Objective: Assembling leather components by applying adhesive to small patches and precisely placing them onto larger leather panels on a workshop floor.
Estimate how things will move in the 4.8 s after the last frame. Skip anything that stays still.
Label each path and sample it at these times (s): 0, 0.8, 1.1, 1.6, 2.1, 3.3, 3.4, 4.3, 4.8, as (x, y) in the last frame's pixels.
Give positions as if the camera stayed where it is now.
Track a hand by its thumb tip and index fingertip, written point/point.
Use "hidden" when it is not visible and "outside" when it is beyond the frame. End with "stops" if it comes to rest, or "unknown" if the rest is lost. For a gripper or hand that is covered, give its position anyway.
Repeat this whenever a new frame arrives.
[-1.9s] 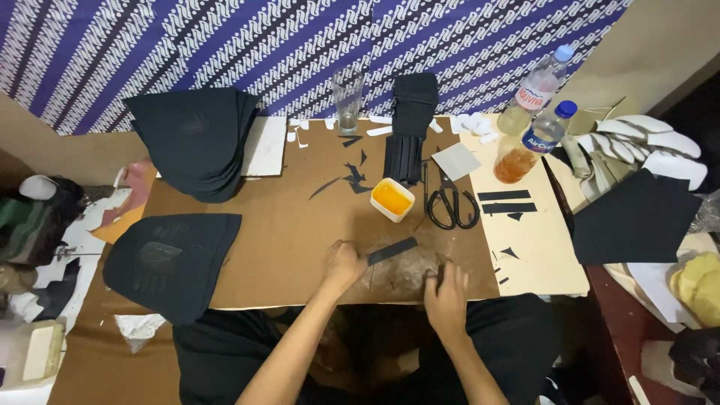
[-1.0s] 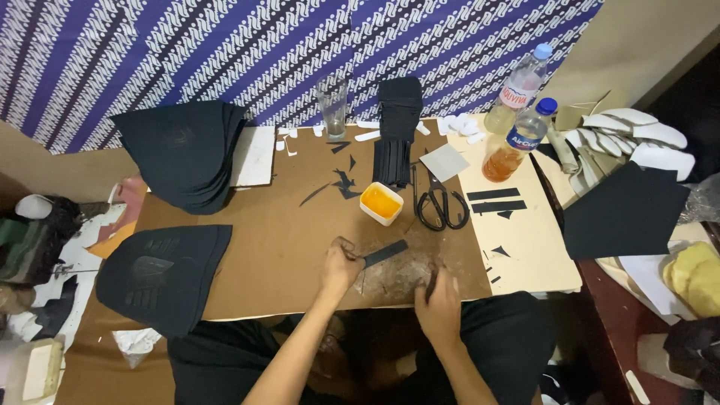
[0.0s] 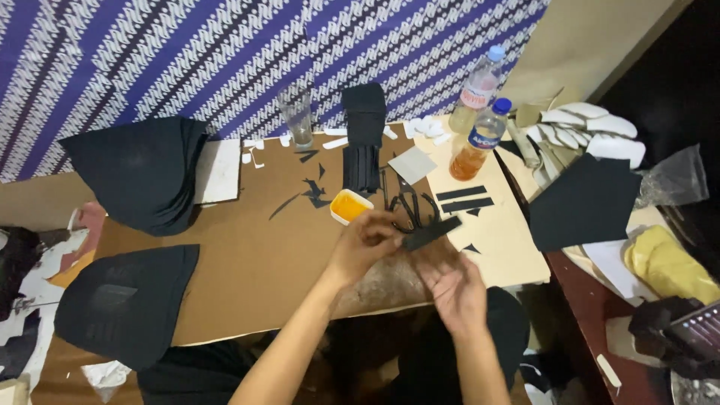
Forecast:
black leather strip: (433, 233) (429, 253) (457, 223) (474, 219) hidden (449, 223) stops
left hand: (401, 244)/(393, 218) (398, 266)/(393, 249) (395, 259)/(389, 241) (339, 304)/(342, 273) (296, 311)/(295, 288) (266, 289)/(262, 275) (266, 289)/(262, 274) (314, 280)/(312, 270) (316, 281)/(312, 271)
right hand: (464, 256)/(451, 243) (463, 249)/(474, 228) (491, 228)/(506, 212) (506, 223)/(510, 205) (452, 214)/(458, 198) (338, 181)/(328, 168) (334, 170)/(327, 153) (355, 250)/(365, 234) (330, 232)/(344, 217)

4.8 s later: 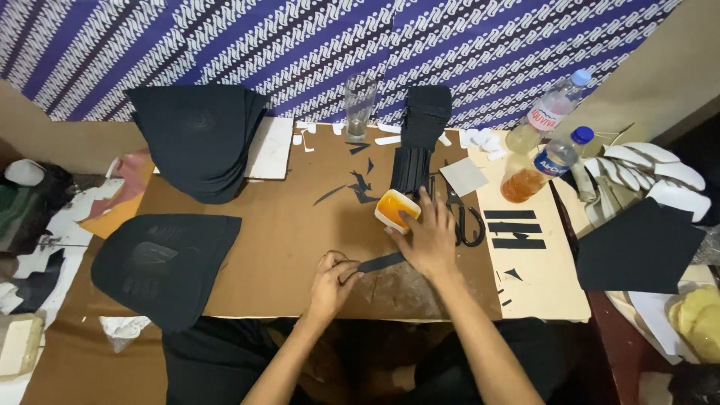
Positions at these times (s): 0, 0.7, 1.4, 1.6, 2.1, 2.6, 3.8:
left hand: (363, 275)/(360, 265) (362, 276)/(358, 266) (361, 273)/(358, 266) (360, 273)/(357, 266) (359, 272)/(357, 265) (350, 268)/(354, 262) (335, 266)/(343, 255)
right hand: (387, 229)/(401, 217) (397, 232)/(409, 231) (411, 268)/(405, 250) (408, 273)/(406, 250) (410, 271)/(407, 248) (379, 291)/(372, 264) (369, 287)/(367, 261)

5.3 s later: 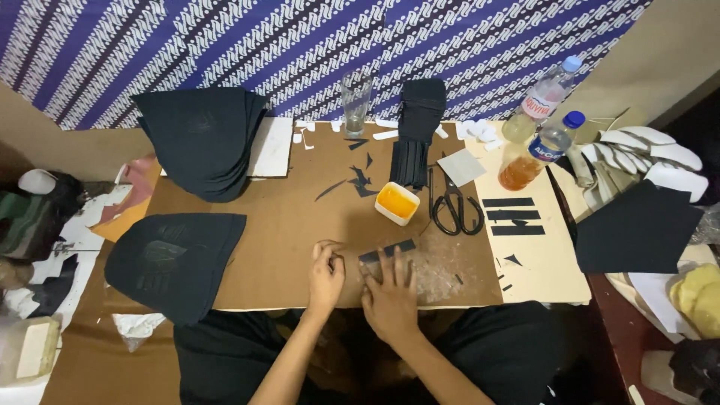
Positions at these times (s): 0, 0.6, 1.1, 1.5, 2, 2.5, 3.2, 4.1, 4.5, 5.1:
black leather strip: (387, 251) (386, 253) (386, 254) (388, 253) (388, 253) (459, 241) (537, 243) (521, 243) stops
left hand: (337, 260)/(344, 249) (343, 262)/(350, 252) (343, 262)/(350, 253) (343, 262)/(350, 253) (344, 262)/(351, 253) (344, 262)/(350, 251) (345, 263)/(353, 252) (343, 262)/(349, 252) (342, 255)/(348, 263) (245, 188)/(232, 176)
right hand: (365, 290)/(362, 263) (419, 244)/(426, 238) (420, 235)/(429, 229) (417, 244)/(424, 233) (412, 247)/(419, 236) (485, 240)/(494, 224) (564, 245)/(573, 230) (574, 235)/(574, 218) (513, 209)/(528, 192) (443, 262)/(446, 250)

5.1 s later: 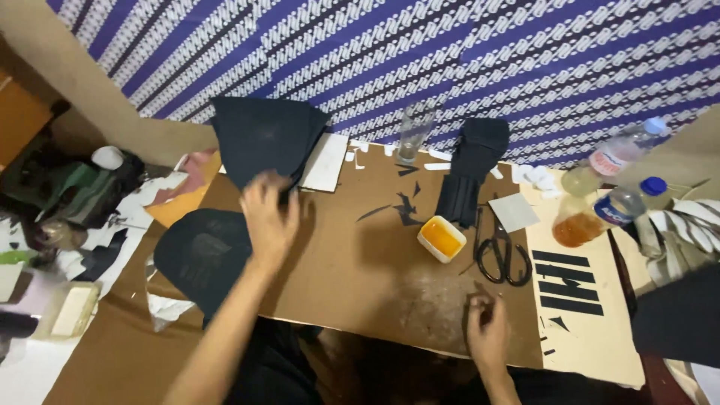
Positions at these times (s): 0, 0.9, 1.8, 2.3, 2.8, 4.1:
black rounded shoe panel: (267, 135) (262, 130) (326, 242) (327, 240) (336, 243) (332, 243)
left hand: (296, 196)/(287, 183) (245, 115)/(212, 111) (323, 245)/(285, 227) (325, 245)/(282, 232) (319, 239)/(301, 230) (311, 231)/(301, 230)
right hand: (475, 305)/(480, 292) (436, 247)/(442, 243) (448, 263)/(452, 261) (447, 265)/(451, 258) stops

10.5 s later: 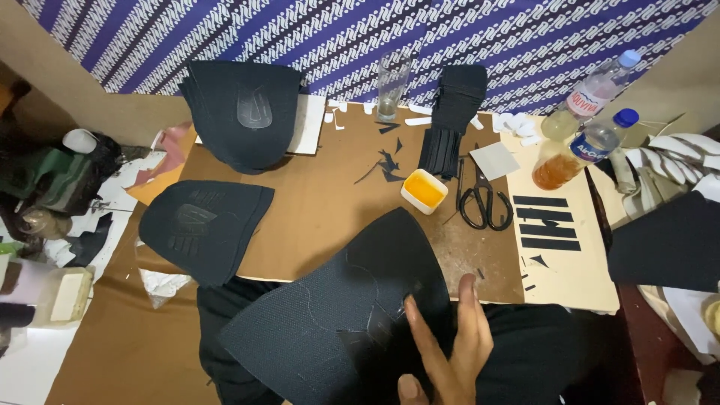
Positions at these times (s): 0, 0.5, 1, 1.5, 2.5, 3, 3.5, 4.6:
black rounded shoe panel: hidden hidden (359, 307) (348, 284) (359, 272) (358, 272) (359, 274) (353, 268)
right hand: (402, 366)/(401, 306) (498, 309)/(518, 278) (428, 321)/(506, 269) (422, 311)/(507, 269) (400, 371)/(404, 322) (413, 375)/(417, 325) (416, 345)/(403, 318) (406, 378)/(402, 328)

